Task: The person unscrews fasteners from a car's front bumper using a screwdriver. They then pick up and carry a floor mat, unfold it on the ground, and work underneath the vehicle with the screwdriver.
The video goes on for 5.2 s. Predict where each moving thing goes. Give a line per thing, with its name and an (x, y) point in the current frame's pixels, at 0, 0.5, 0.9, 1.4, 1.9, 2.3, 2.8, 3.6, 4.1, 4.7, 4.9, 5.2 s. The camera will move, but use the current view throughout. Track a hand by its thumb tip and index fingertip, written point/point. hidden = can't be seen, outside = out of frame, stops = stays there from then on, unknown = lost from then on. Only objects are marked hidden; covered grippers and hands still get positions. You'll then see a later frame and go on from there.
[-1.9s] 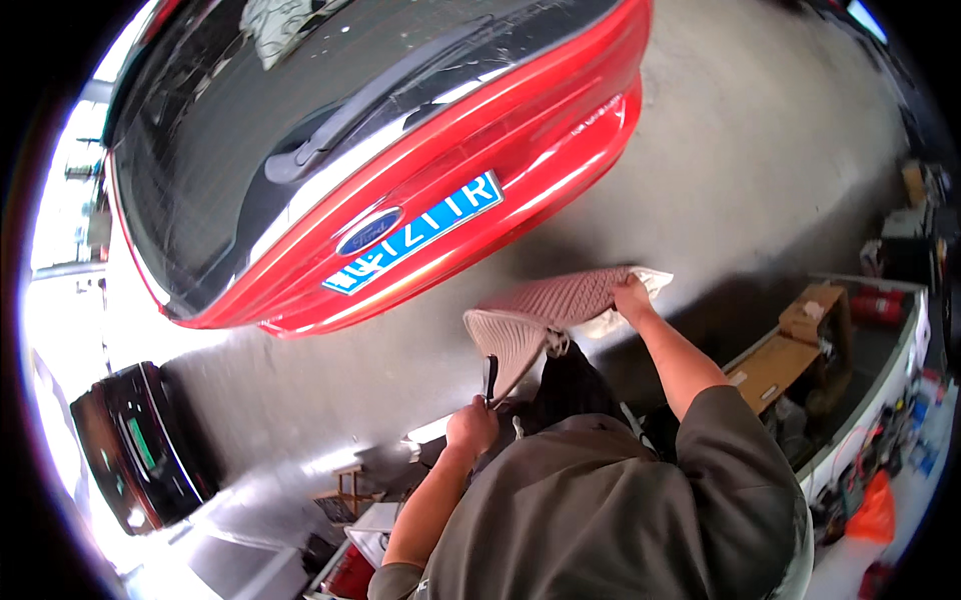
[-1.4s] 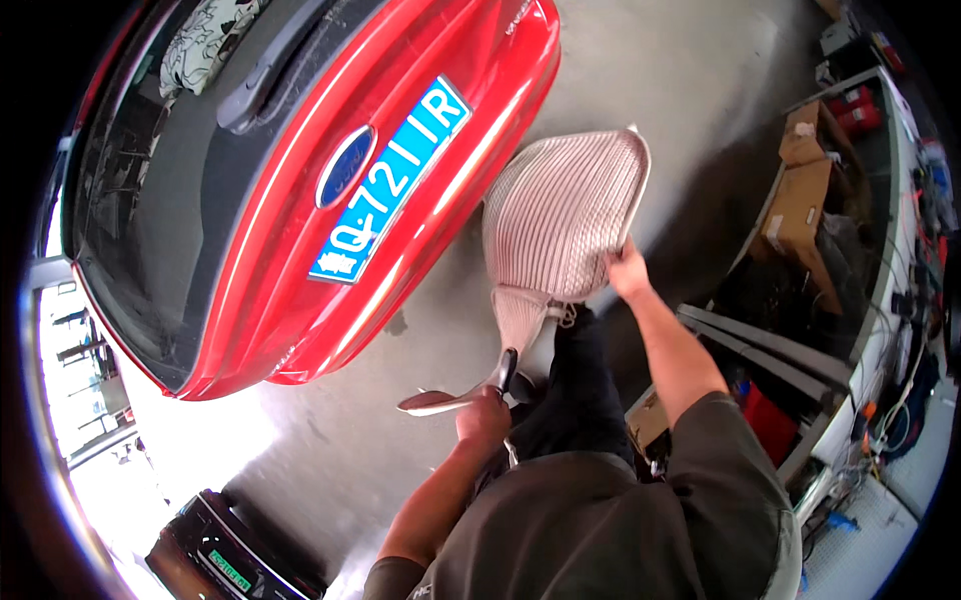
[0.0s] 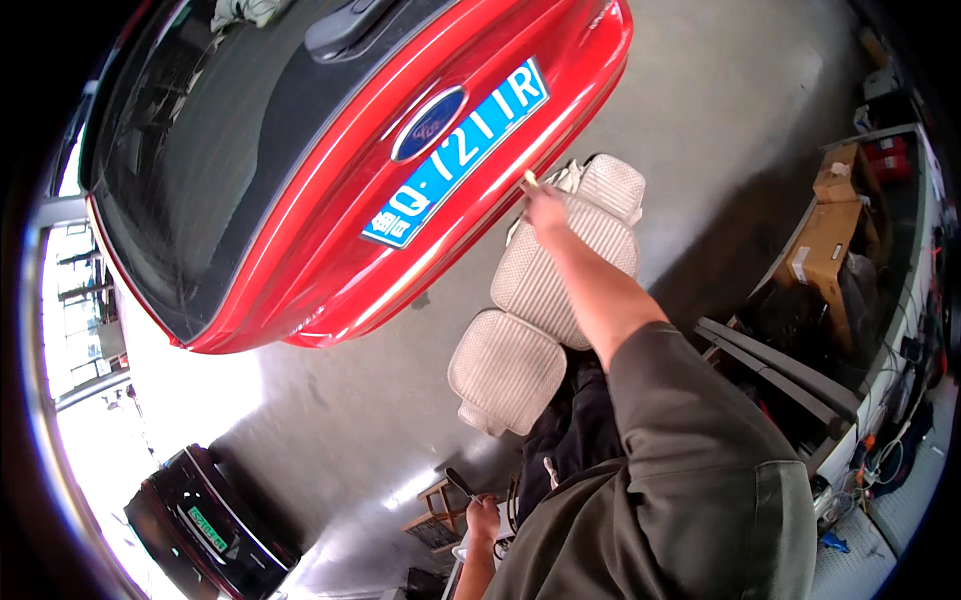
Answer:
black-handled screwdriver: (467, 490) (443, 451) (425, 411) (373, 436) (419, 408) (417, 362) (474, 320) (483, 335) (484, 290) (511, 257) (521, 236) (537, 239)
left hand: (490, 496)/(498, 496) (461, 470)/(466, 474) (439, 433)/(443, 436) (378, 454)/(381, 456) (407, 421)/(407, 421) (412, 375)/(412, 376) (473, 337)/(473, 336) (479, 349)/(476, 352) (481, 304)/(478, 308) (517, 272)/(520, 276) (527, 253)/(530, 257) (530, 248)/(526, 248)
right hand: (537, 184)/(535, 188) (661, 346)/(664, 346) (609, 331)/(608, 337) (556, 404)/(553, 408) (527, 415)/(529, 413) (487, 401)/(502, 394) (528, 329)/(537, 319) (562, 297)/(575, 289) (563, 301)/(577, 291) stops

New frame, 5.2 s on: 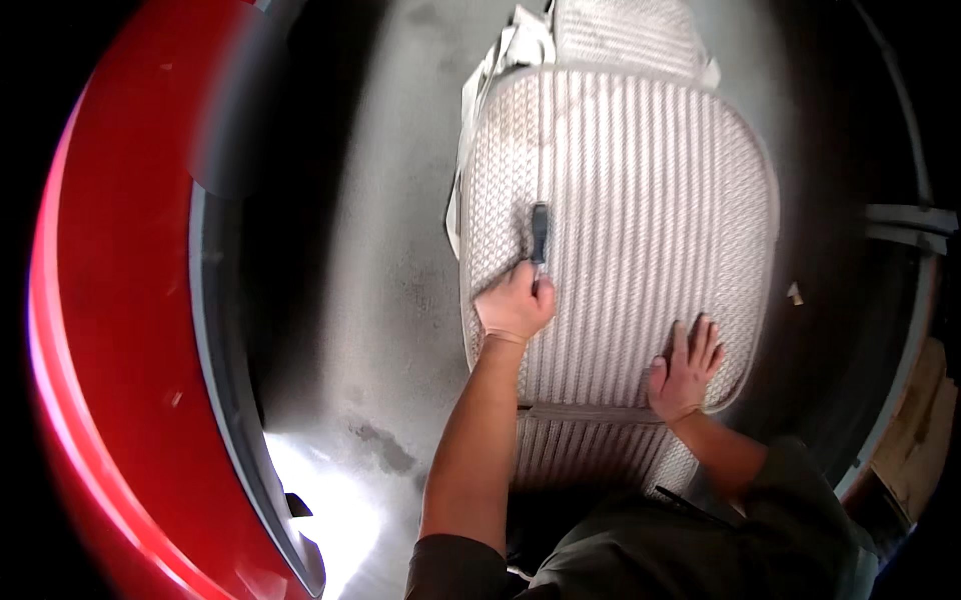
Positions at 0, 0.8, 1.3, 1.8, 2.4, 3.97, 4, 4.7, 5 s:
black-handled screwdriver: (539, 247) (570, 266) (537, 292) (507, 316) (491, 330) (343, 298) stops
left hand: (536, 276)/(526, 282) (542, 295)/(536, 302) (551, 292)/(542, 291) (500, 347)/(488, 348) (444, 363)/(439, 358) (312, 415)/(312, 405) (316, 413)/(313, 402) (312, 394)/(319, 387) (324, 397)/(327, 383)
right hand: (662, 361)/(683, 326) (433, 542)/(416, 541) outside (396, 595)/(399, 599) (321, 493)/(319, 500) (322, 341)/(312, 340) (323, 338)/(312, 339) (329, 336)/(316, 340) (329, 333)/(317, 337)

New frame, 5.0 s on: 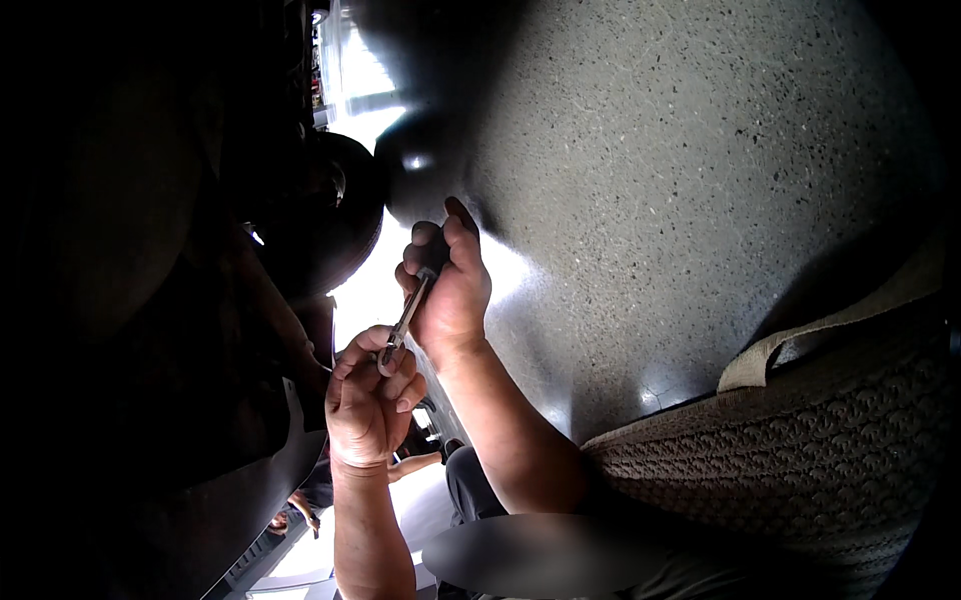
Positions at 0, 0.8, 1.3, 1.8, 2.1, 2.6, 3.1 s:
black-handled screwdriver: (420, 289) (402, 282) (379, 284) (363, 287) (372, 283) (379, 277) (379, 298)
left hand: (368, 365)/(387, 338) (351, 369)/(359, 328) (338, 370)/(343, 328) (302, 356)/(306, 322) (305, 349)/(310, 315) (296, 343)/(314, 310) (336, 409)/(335, 390)
right hand: (455, 221)/(446, 201) (425, 221)/(439, 188) (396, 227)/(413, 194) (388, 244)/(400, 213) (396, 242)/(407, 216) (400, 240)/(413, 214) (386, 277)/(404, 258)

